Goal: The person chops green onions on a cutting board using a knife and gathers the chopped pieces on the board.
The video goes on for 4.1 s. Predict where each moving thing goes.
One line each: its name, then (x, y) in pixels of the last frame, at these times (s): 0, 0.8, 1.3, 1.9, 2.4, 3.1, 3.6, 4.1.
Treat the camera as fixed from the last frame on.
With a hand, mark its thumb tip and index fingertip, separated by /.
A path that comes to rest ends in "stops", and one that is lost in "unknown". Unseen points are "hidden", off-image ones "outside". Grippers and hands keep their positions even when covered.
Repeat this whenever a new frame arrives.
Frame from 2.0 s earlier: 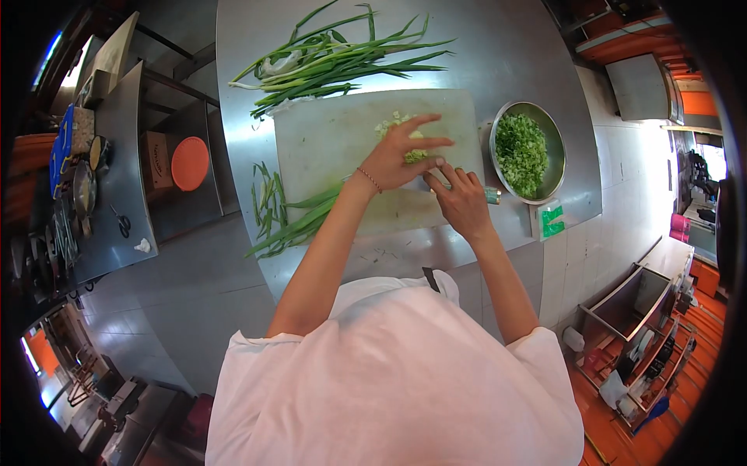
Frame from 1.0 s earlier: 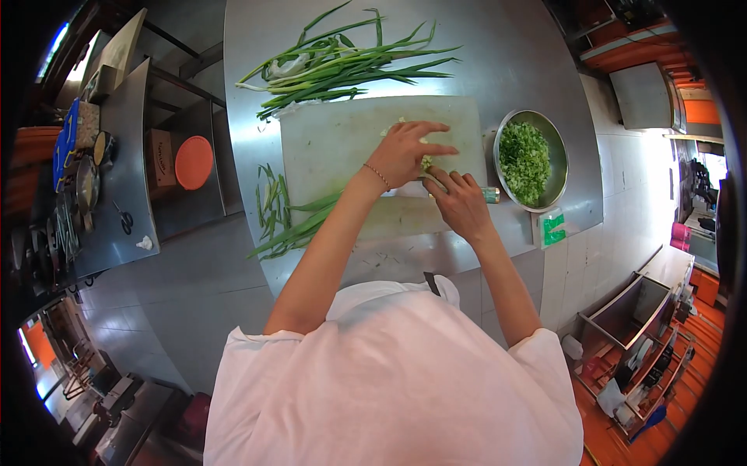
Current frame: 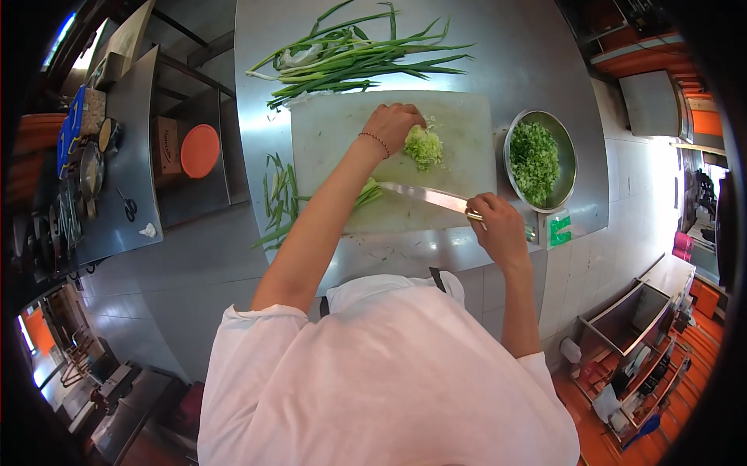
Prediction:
kitchen knife: (453, 203) (445, 203) (430, 208) (418, 204) (409, 203) (410, 201) (412, 201) (397, 184)
small bunch of green onions: (313, 213) (316, 219) (319, 220) (319, 222) (326, 225) (322, 222) (325, 222) (316, 222)
left hand: (409, 134)/(419, 129) (375, 202)/(371, 192) (375, 200)/(376, 190) (375, 196)/(376, 186) (381, 195)/(382, 188) stops
right hand: (474, 219)/(471, 209) (465, 233)/(470, 224) (452, 235)/(455, 226) (437, 231)/(440, 222) (427, 228)/(431, 221) (429, 229)/(432, 220) (431, 228)/(435, 220) (410, 212)/(416, 205)

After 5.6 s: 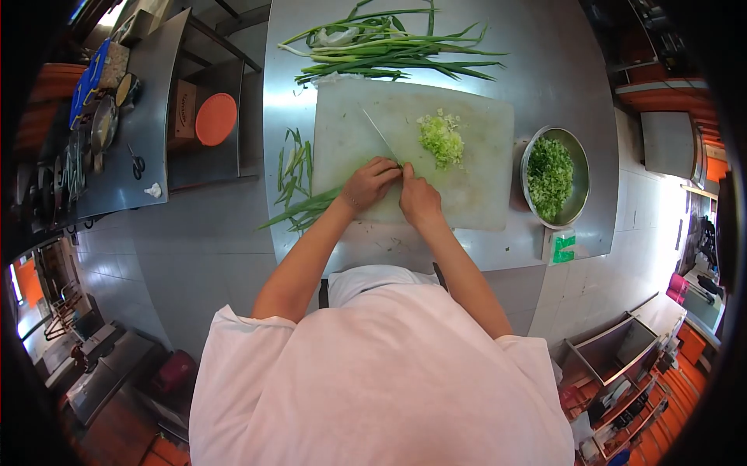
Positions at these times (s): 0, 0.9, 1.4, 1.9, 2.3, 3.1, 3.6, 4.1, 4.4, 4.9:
kitchen knife: (391, 150) (387, 151) (390, 155) (398, 168) (397, 167) (392, 162) (396, 170) (385, 155) (394, 166) (385, 155)
right hand: (408, 184)/(408, 172) (409, 186)/(410, 174) (408, 193)/(409, 181) (418, 207)/(418, 194) (417, 205)/(418, 194) (414, 201)/(414, 189) (416, 205)/(416, 194) (407, 191)/(407, 180) (413, 204)/(412, 191) (406, 189)/(406, 181)

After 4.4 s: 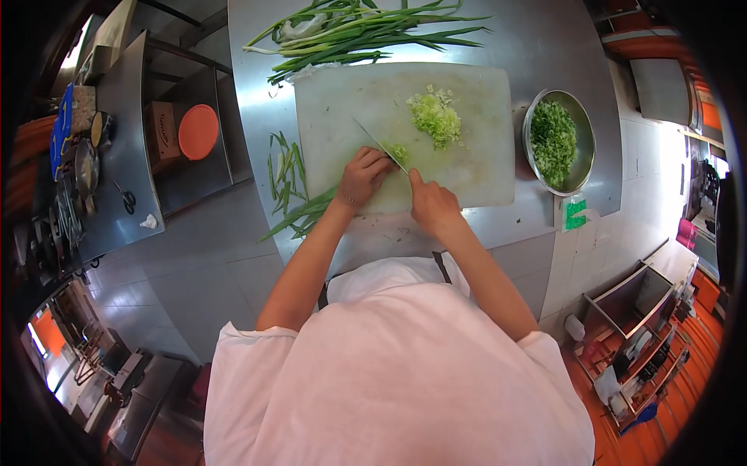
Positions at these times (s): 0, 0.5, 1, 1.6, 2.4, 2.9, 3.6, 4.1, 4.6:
kitchen knife: (390, 155) (378, 145) (390, 160) (375, 147) (381, 155) (382, 157) (385, 160) (380, 154) (379, 156)
right hand: (416, 192)/(413, 178) (406, 177)/(404, 168) (416, 193)/(414, 184) (403, 181)/(400, 167) (411, 191)/(407, 174) (405, 185)/(404, 174) (408, 190)/(406, 182) (407, 190)/(405, 179) (402, 187)/(401, 177)

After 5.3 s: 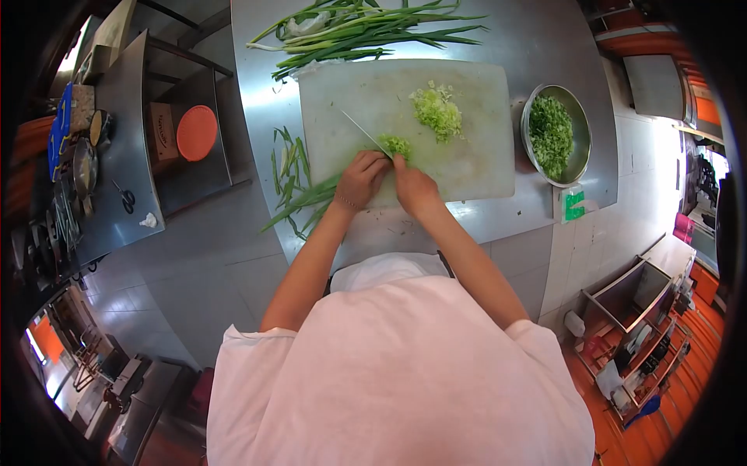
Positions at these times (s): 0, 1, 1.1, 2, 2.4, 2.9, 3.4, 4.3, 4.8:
kitchen knife: (376, 143) (383, 153) (372, 141) (384, 160) (378, 156) (369, 145) (373, 147) (372, 151) (372, 155)
right hand: (402, 180)/(399, 161) (406, 185)/(404, 176) (398, 174)/(397, 164) (407, 192)/(405, 181) (399, 187)/(398, 178) (392, 179)/(391, 168) (396, 183)/(394, 170) stops

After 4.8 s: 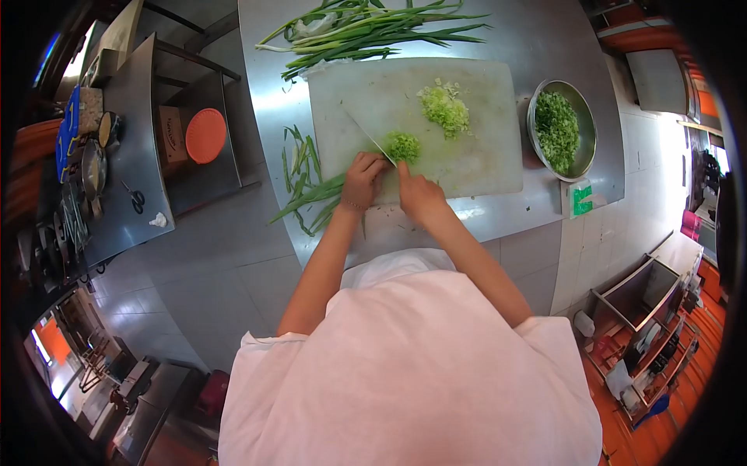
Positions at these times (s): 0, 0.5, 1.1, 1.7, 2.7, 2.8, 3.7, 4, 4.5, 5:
kitchen knife: (382, 151) (375, 142) (383, 155) (372, 144) (370, 145) (374, 150) (369, 146) (369, 147) (366, 143) (375, 157)
right hand: (408, 188)/(404, 172) (404, 184)/(399, 162) (402, 189)/(401, 174) (396, 185)/(394, 165) (394, 184)/(392, 166) (396, 188)/(394, 171) (393, 184)/(391, 168) (391, 185)/(390, 165) (391, 184)/(389, 165) (394, 193)/(392, 176)

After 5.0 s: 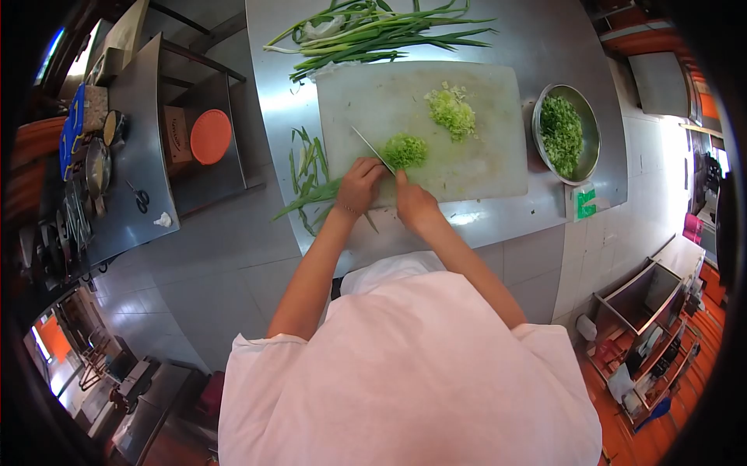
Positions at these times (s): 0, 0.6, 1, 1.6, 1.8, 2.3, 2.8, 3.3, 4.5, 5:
kitchen knife: (383, 160) (383, 164) (375, 153) (379, 159) (376, 153) (377, 160) (373, 154) (381, 170) (377, 170) (364, 156)
right hand: (401, 195)/(399, 179) (402, 204)/(401, 180) (396, 194)/(396, 176) (396, 200)/(396, 182) (394, 194)/(393, 171) (397, 201)/(397, 183) (392, 193)/(392, 178) (397, 202)/(396, 184) (394, 201)/(392, 184) (384, 198)/(384, 170)

